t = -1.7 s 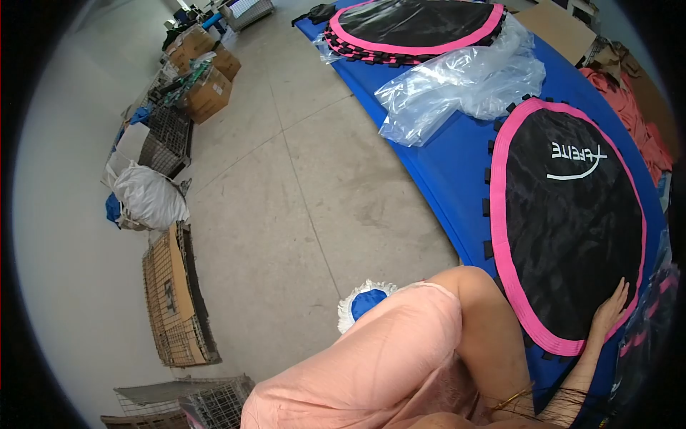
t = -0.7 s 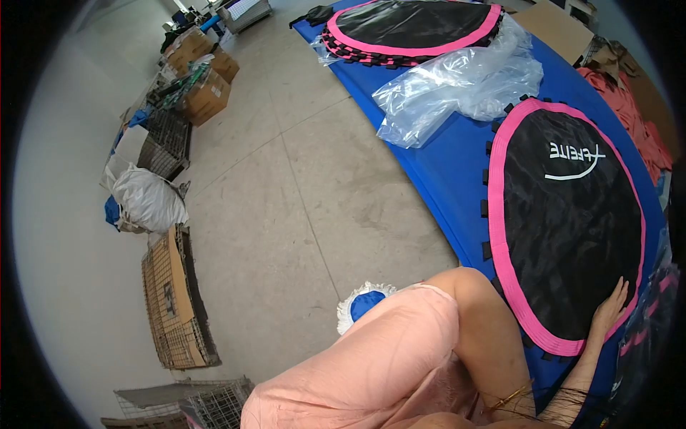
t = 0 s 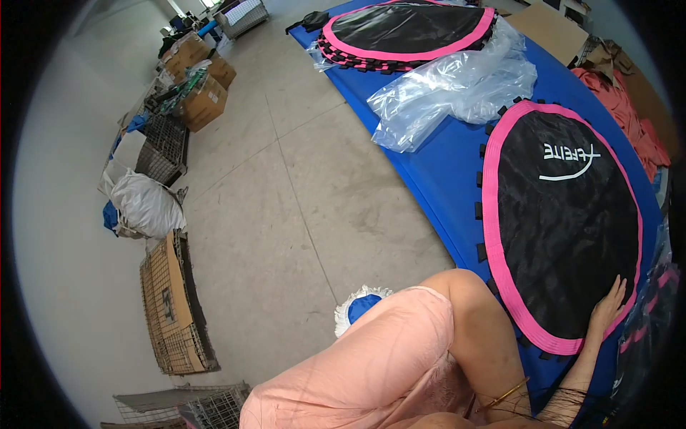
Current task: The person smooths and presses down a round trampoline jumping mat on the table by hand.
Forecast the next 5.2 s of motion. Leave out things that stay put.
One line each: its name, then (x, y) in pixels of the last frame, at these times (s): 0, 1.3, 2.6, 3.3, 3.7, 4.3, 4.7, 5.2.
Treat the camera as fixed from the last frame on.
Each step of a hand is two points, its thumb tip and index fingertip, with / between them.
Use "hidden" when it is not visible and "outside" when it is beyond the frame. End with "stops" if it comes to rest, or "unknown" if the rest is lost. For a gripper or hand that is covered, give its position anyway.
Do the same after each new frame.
left hand: outside (530, 424)/(544, 417) (512, 241)/(519, 230) stops
right hand: (613, 297)/(620, 274) (612, 293)/(620, 276) (615, 294)/(630, 275) (599, 250)/(610, 231) (610, 313)/(624, 293) (612, 289)/(625, 269) unknown

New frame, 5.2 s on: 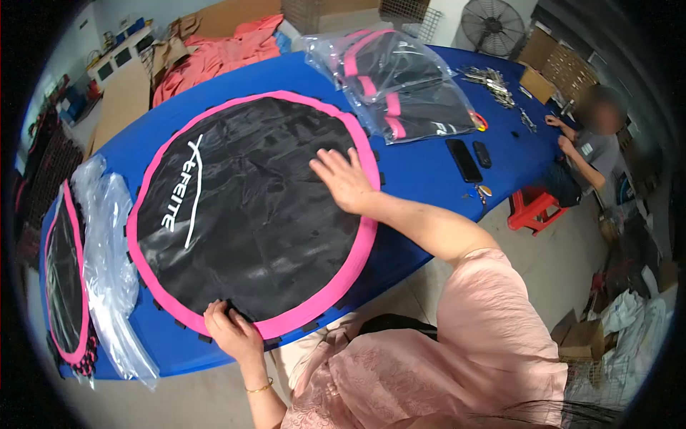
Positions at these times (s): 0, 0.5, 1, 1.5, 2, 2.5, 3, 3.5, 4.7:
left hand: (230, 313)/(224, 304) (232, 309)/(222, 304) (224, 299)/(216, 303) stops
right hand: (334, 181)/(315, 161) (322, 230)/(296, 206) (329, 223)/(307, 197) unknown

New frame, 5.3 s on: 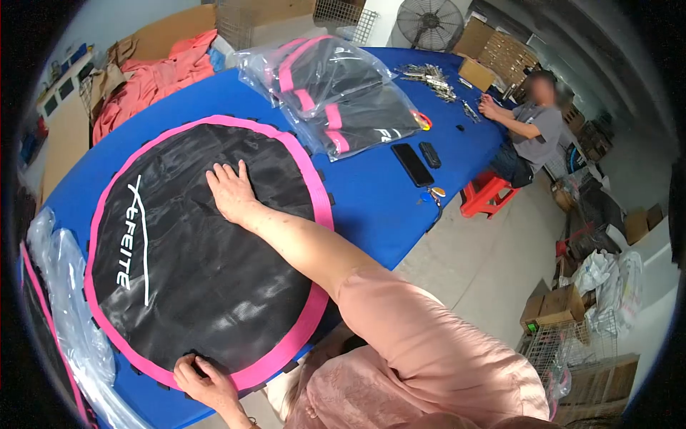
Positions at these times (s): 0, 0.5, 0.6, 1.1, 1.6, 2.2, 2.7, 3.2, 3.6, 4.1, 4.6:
right hand: (220, 193)/(211, 169) (253, 194)/(244, 170) (260, 191)/(251, 168) (269, 189)/(258, 164) (266, 176)/(258, 154) (264, 166)/(260, 147) (269, 182)/(262, 160) (271, 185)/(264, 164) (269, 185)/(264, 163) (267, 178)/(261, 156) (267, 176)/(260, 155)

